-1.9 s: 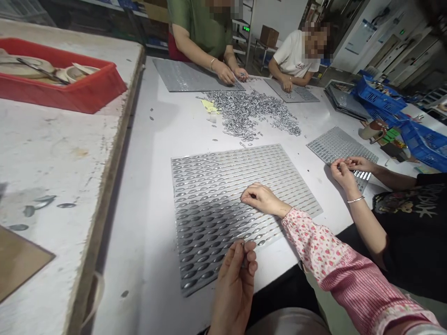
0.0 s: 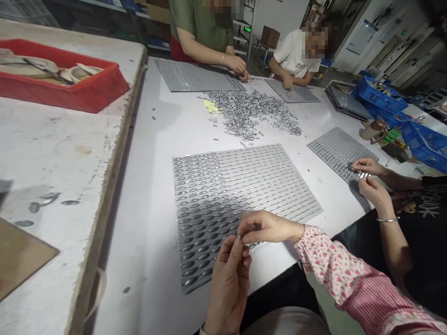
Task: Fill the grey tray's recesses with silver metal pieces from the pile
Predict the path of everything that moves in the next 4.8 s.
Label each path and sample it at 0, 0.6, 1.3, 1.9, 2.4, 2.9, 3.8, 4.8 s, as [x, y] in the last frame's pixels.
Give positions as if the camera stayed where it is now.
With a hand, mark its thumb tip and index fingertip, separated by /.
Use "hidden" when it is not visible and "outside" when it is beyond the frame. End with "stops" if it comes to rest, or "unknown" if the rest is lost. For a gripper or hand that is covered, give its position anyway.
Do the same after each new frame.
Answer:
small bunch of silver metal pieces: [241, 249] [241, 256] [246, 255] [239, 252] [231, 247] [227, 232] hidden hidden
left hand: [241, 240]/[236, 237] [237, 247]/[240, 239] [243, 247]/[246, 240] [235, 244]/[239, 237] [224, 242]/[228, 234] [205, 227]/[222, 211] [129, 198]/[133, 193] [150, 198]/[146, 197]
right hand: [242, 245]/[241, 241] [243, 196]/[242, 194] [240, 194]/[242, 196] [242, 198]/[245, 200] [236, 196]/[241, 197] [232, 221]/[233, 219] [233, 193]/[237, 196] [232, 192]/[238, 192]

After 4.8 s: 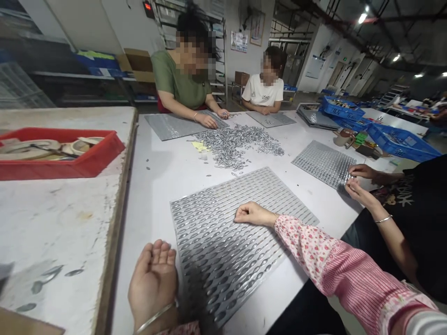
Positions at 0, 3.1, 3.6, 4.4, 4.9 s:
handful of silver metal pieces: hidden [246, 156] [250, 197] [228, 225] [209, 249]
right hand: [233, 221]/[238, 220] [251, 149]/[249, 151] [247, 181]/[246, 189] [256, 281]/[243, 291] [254, 208]/[248, 207]

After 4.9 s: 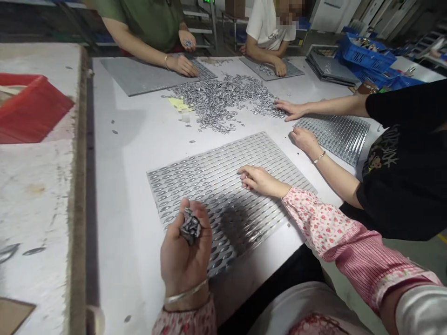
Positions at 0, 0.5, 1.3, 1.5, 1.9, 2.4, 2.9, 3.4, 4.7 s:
handful of silver metal pieces: [190, 226] [190, 220] [200, 218] [201, 216] [204, 219] [191, 222] [197, 219] [201, 221] [198, 223]
left hand: [184, 215]/[183, 203] [186, 209]/[184, 201] [195, 206]/[194, 199] [195, 206]/[195, 199] [201, 205]/[199, 199] [188, 209]/[184, 202] [192, 210]/[187, 203] [201, 203]/[198, 203] [194, 204]/[195, 200]
right hand: [245, 180]/[238, 179] [231, 184]/[236, 183] [230, 191]/[233, 192] [228, 189]/[231, 190] [203, 216]/[205, 214] [222, 187]/[225, 185] [219, 192]/[226, 193] [199, 202]/[203, 201] [218, 193]/[221, 191]

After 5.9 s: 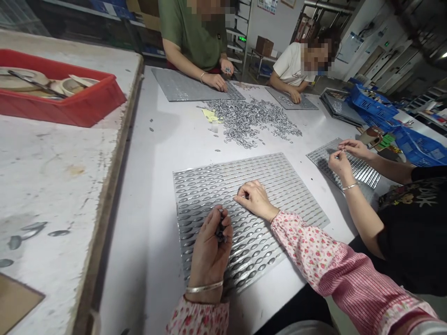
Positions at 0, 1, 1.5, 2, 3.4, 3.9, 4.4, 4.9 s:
right hand: [234, 198]/[240, 198] [241, 195]/[244, 198] [228, 217]/[227, 213] [244, 186]/[243, 188] [234, 194]/[235, 194] [225, 218]/[223, 215] [241, 190]/[242, 192] [237, 191]/[238, 192]

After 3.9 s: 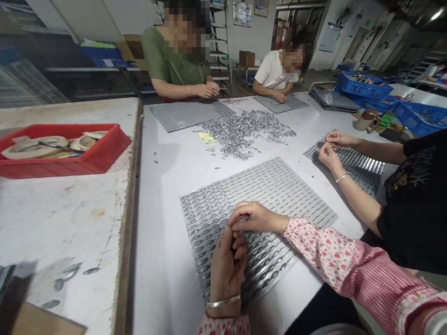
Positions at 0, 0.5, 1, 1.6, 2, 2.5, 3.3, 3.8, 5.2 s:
left hand: [231, 226]/[233, 227] [229, 234]/[227, 227] [224, 235]/[222, 224] [229, 229]/[228, 222] [230, 229]/[233, 226] [231, 233]/[230, 229] [225, 233]/[229, 223] [228, 233]/[228, 226] [232, 228]/[236, 223]
right hand: [231, 232]/[230, 230] [245, 200]/[247, 203] [241, 203]/[243, 203] [235, 212]/[236, 208] [230, 218]/[232, 218] [236, 202]/[238, 204] [236, 206]/[237, 208] [243, 198]/[245, 201] [236, 198]/[235, 200]

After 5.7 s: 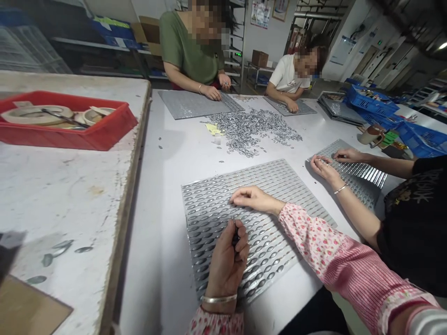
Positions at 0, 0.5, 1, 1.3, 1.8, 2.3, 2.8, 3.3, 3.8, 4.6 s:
left hand: [236, 219]/[240, 224] [233, 227]/[233, 218] [223, 227]/[222, 211] [222, 227]/[222, 210] [229, 226]/[231, 216] [228, 225]/[230, 219] [232, 224]/[232, 219] [233, 225]/[233, 219] [231, 224]/[230, 219] [231, 228]/[232, 217]
right hand: [233, 203]/[232, 204] [243, 187]/[242, 189] [241, 191]/[243, 193] [233, 226]/[232, 222] [243, 189]/[245, 192] [239, 184]/[242, 188] [239, 190]/[239, 190] [237, 192]/[236, 192] [231, 205]/[230, 203] [240, 189]/[241, 190]

